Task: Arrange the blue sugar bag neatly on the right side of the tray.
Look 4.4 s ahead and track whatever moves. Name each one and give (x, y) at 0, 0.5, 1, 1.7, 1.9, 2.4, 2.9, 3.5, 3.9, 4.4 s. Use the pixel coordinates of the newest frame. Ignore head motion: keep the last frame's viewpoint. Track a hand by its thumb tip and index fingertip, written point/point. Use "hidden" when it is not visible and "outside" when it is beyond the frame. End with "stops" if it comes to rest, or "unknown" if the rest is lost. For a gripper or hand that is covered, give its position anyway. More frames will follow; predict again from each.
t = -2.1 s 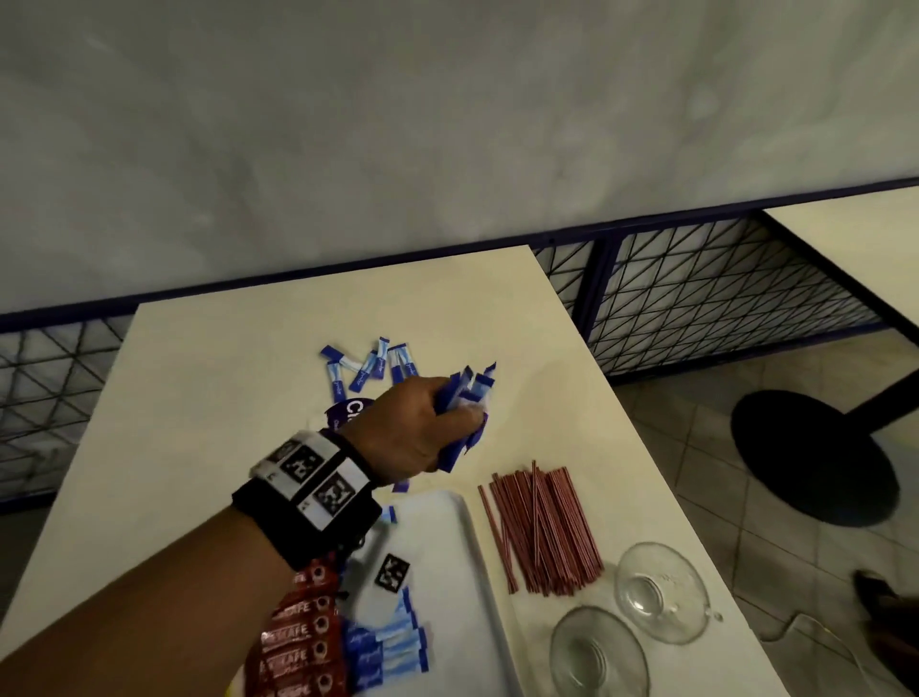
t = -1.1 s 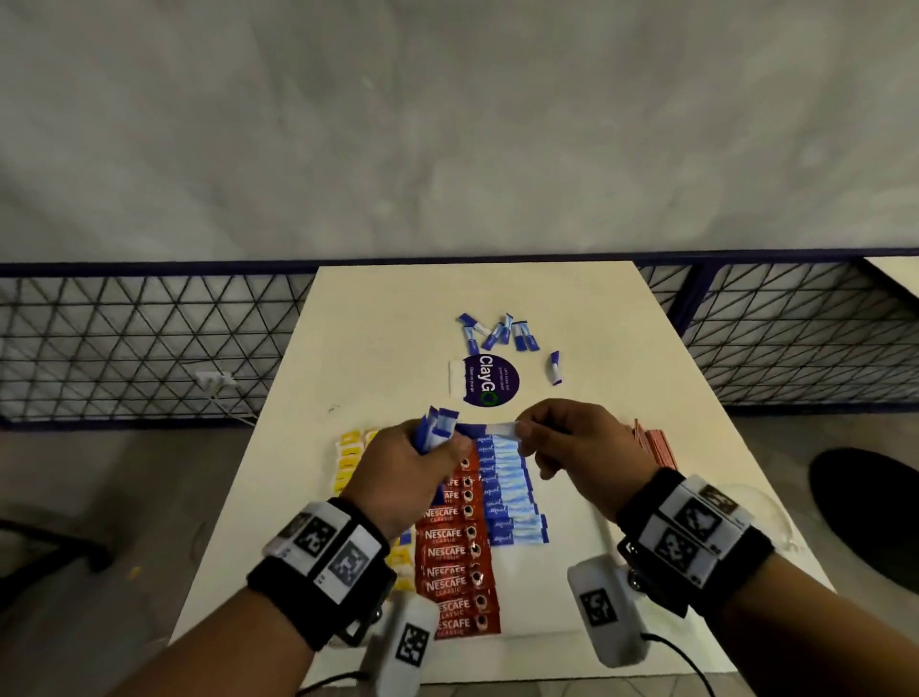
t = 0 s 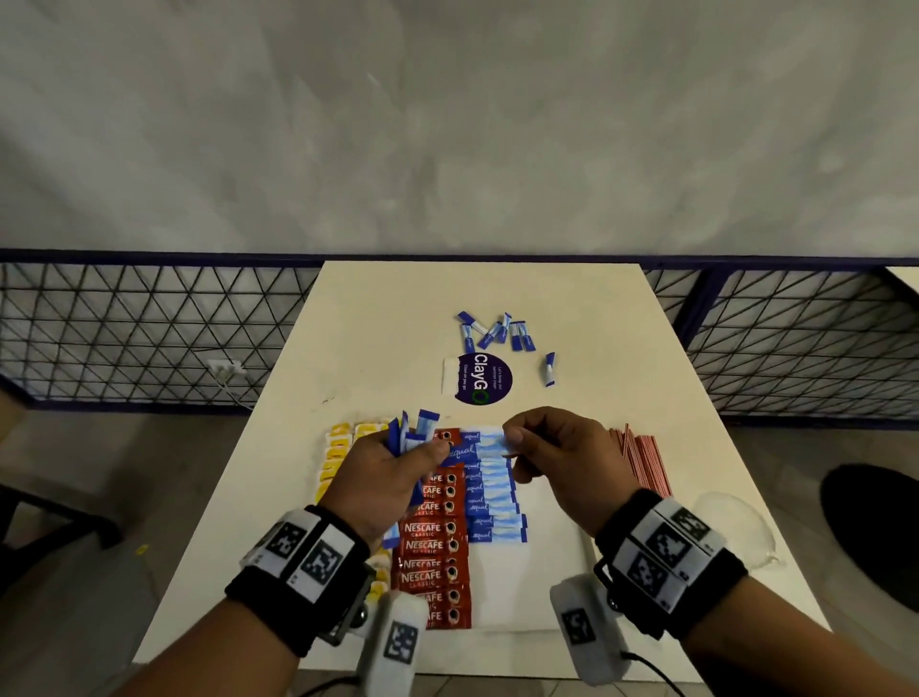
bunch of blue sugar sachets: (412, 438) (372, 476) (351, 483) (351, 492) (360, 499) (383, 483) (392, 468) (387, 468) (398, 452) (321, 489)
blue sugar sachet: (484, 438) (501, 541) (497, 548) (488, 550) hidden hidden hidden hidden hidden hidden
blue sugar sachet: hidden hidden hidden hidden hidden (435, 497) (455, 481) (448, 469) (460, 456) (503, 536)
left hand: (442, 439)/(423, 478) (398, 477)/(377, 508) (377, 481)/(361, 511) (382, 490)/(362, 524) (393, 467)/(394, 500) (409, 443)/(424, 475) (431, 471)/(428, 476) (418, 442)/(432, 472) (431, 435)/(433, 425) (342, 483)/(339, 480)
right hand: (508, 430)/(505, 439) (529, 547)/(522, 546) (520, 540)/(528, 545) (503, 504)/(520, 513) (411, 512)/(406, 494) (437, 507)/(427, 511) (473, 484)/(466, 500) (479, 467)/(469, 464) (495, 447)/(484, 459) (537, 537)/(534, 546)

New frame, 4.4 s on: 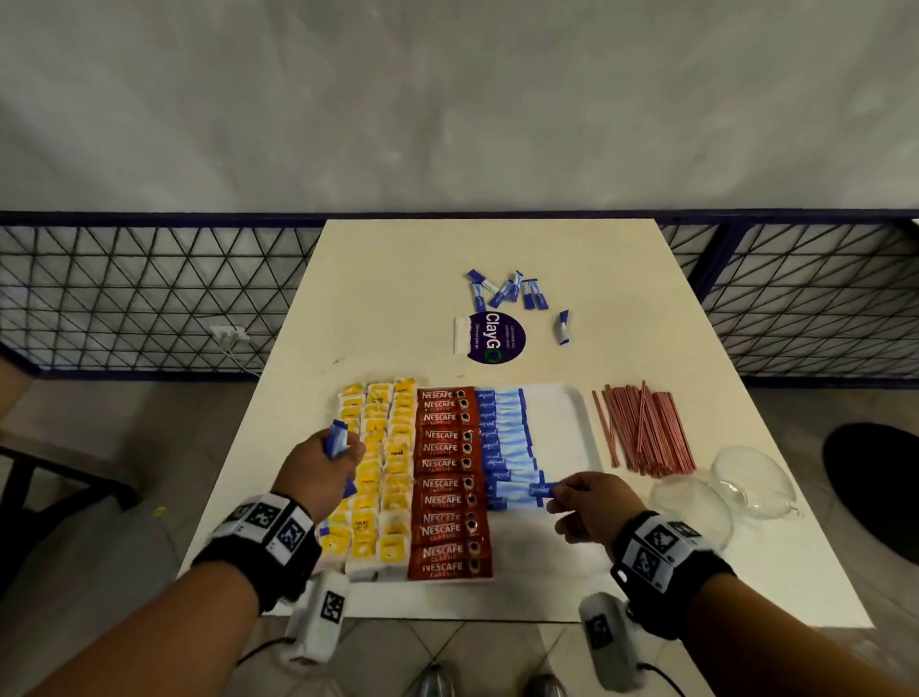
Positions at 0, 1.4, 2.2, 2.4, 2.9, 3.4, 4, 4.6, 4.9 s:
bunch of blue sugar sachets: (339, 446) (442, 452) (432, 420) (365, 440) (328, 464) (319, 471) (431, 487) (437, 471) (350, 490)
blue sugar sachet: hidden hidden (486, 436) (513, 470) (515, 532) (515, 527) hidden hidden hidden
blue sugar sachet: hidden hidden hidden hidden hidden hidden hidden (507, 483) (528, 523)
left hand: (359, 439)/(356, 437) (472, 473)/(462, 478) (459, 425)/(461, 432) (391, 443)/(378, 465) (352, 465)/(338, 491) (346, 472)/(330, 498) (462, 512)/(449, 508) (469, 473)/(472, 489) (378, 483)/(375, 510)
right hand: (556, 490)/(554, 499) (450, 444)/(452, 448) (503, 428)/(504, 437) (537, 465)/(540, 473) (535, 523)/(551, 540) (528, 520)/(554, 543) (437, 460)/(439, 474) (521, 465)/(524, 484) (560, 518)/(560, 526)

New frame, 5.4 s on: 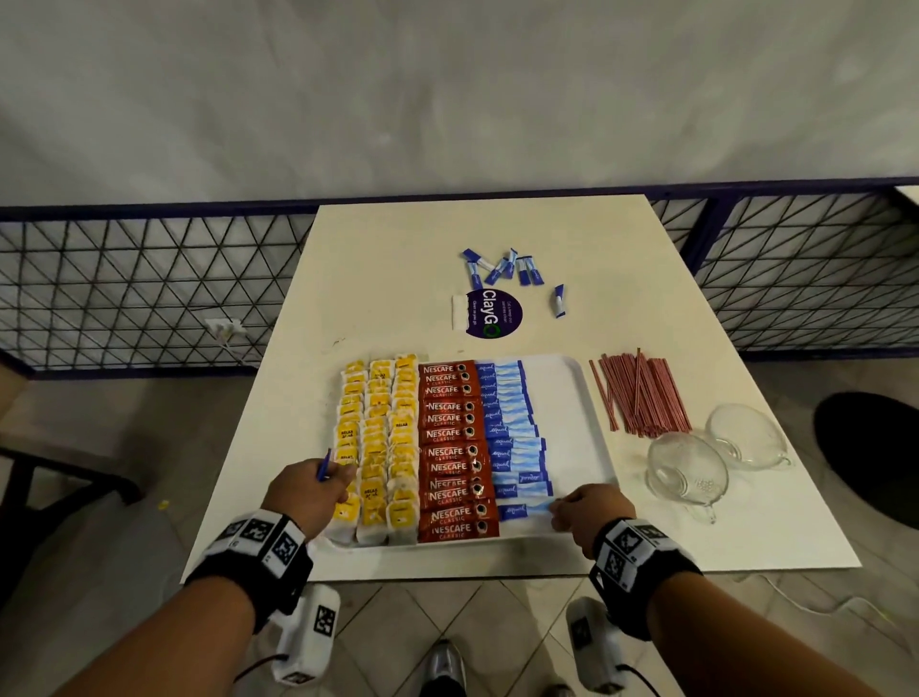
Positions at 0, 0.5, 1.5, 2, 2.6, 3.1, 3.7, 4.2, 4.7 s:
blue sugar sachet: hidden hidden (502, 433) (507, 435) (500, 433) (535, 516) stops
left hand: (350, 462)/(346, 479) (361, 458)/(356, 479) (487, 437)/(487, 447) (476, 427)/(489, 435) (470, 434)/(479, 417) (382, 462)/(379, 460) (373, 460)/(371, 461) (424, 403)/(441, 404) (526, 425)/(521, 400)
right hand: (547, 506)/(560, 517) (544, 495)/(565, 513) (518, 420)/(518, 435) (527, 425)/(523, 437) (532, 430)/(530, 437) (563, 527)/(563, 524) (545, 511)/(572, 516) (505, 436)/(520, 475) (507, 441)/(505, 454)

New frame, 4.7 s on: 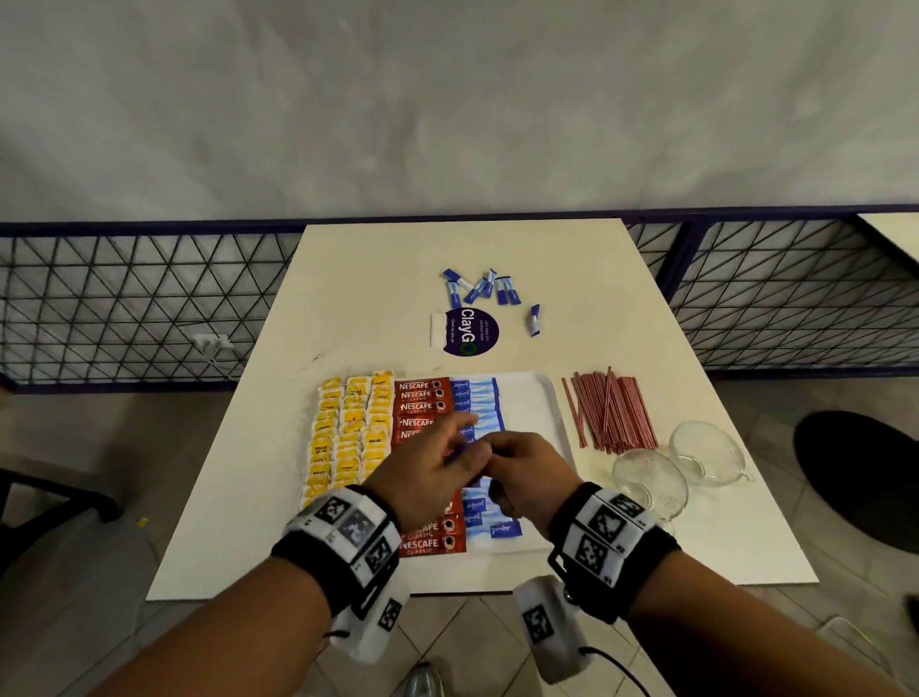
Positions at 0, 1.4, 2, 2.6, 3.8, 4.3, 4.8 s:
blue sugar sachet: hidden (491, 492) (492, 537) (491, 541) hidden hidden hidden
left hand: (484, 441)/(484, 417) (467, 500)/(476, 499) (326, 484)/(324, 487) (309, 492)/(287, 484) (303, 480)/(286, 476) (309, 439)/(297, 439) unknown
right hand: (468, 457)/(465, 469) (507, 498)/(505, 497) (512, 538)/(519, 532) (493, 513)/(492, 493) (473, 473)/(472, 441) (460, 457)/(460, 435) unknown

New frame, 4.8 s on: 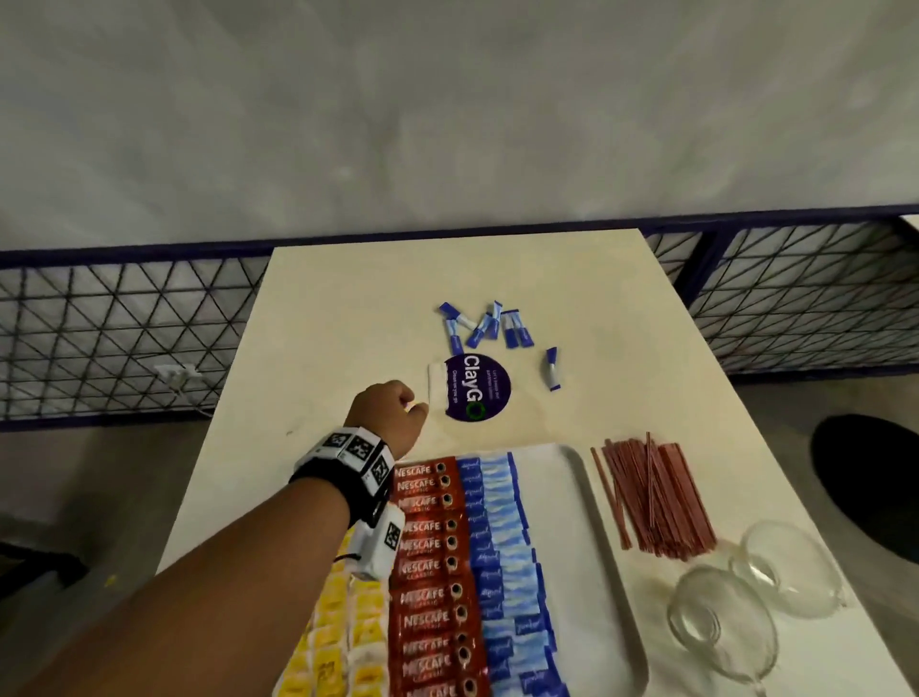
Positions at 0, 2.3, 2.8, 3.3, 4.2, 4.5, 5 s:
bunch of blue sugar sachets: (487, 325) hidden hidden hidden (398, 428) (359, 461) (351, 469)
blue sugar sachet: hidden hidden hidden hidden (491, 437) (486, 458) (483, 460)

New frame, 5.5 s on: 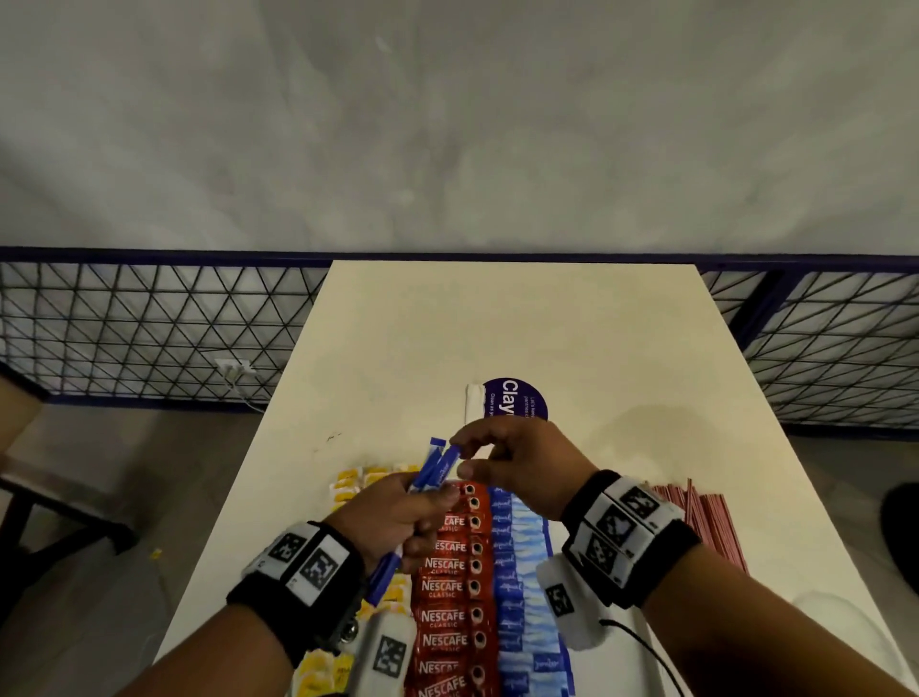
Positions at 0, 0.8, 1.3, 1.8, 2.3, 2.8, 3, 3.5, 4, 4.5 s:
bunch of blue sugar sachets: (422, 489) (415, 465) (429, 433) (407, 457) (393, 466) (403, 464) (437, 475) (436, 453) (479, 497) (451, 447)
blue sugar sachet: (442, 469) (488, 459) (500, 450) (519, 488) (517, 489) (518, 489) hidden hidden hidden hidden
blue sugar sachet: hidden hidden hidden hidden hidden hidden hidden (491, 458) (513, 484) (503, 458)
left hand: (457, 491)/(442, 512) (439, 449)/(453, 483) (455, 445)/(458, 449) (424, 463)/(423, 477) (407, 472)/(409, 491) (417, 472)/(418, 489) (457, 488)/(453, 501) (465, 457)/(461, 475) (503, 511)/(481, 524) (479, 446)/(485, 450)
right hand: (455, 465)/(452, 448) (527, 459)/(529, 462) (544, 444)/(533, 437) (550, 494)/(546, 493) (533, 492)/(545, 497) (542, 471)/(553, 476) (489, 438)/(475, 428) (518, 448)/(517, 460) (522, 457)/(523, 475) (528, 442)/(527, 452)

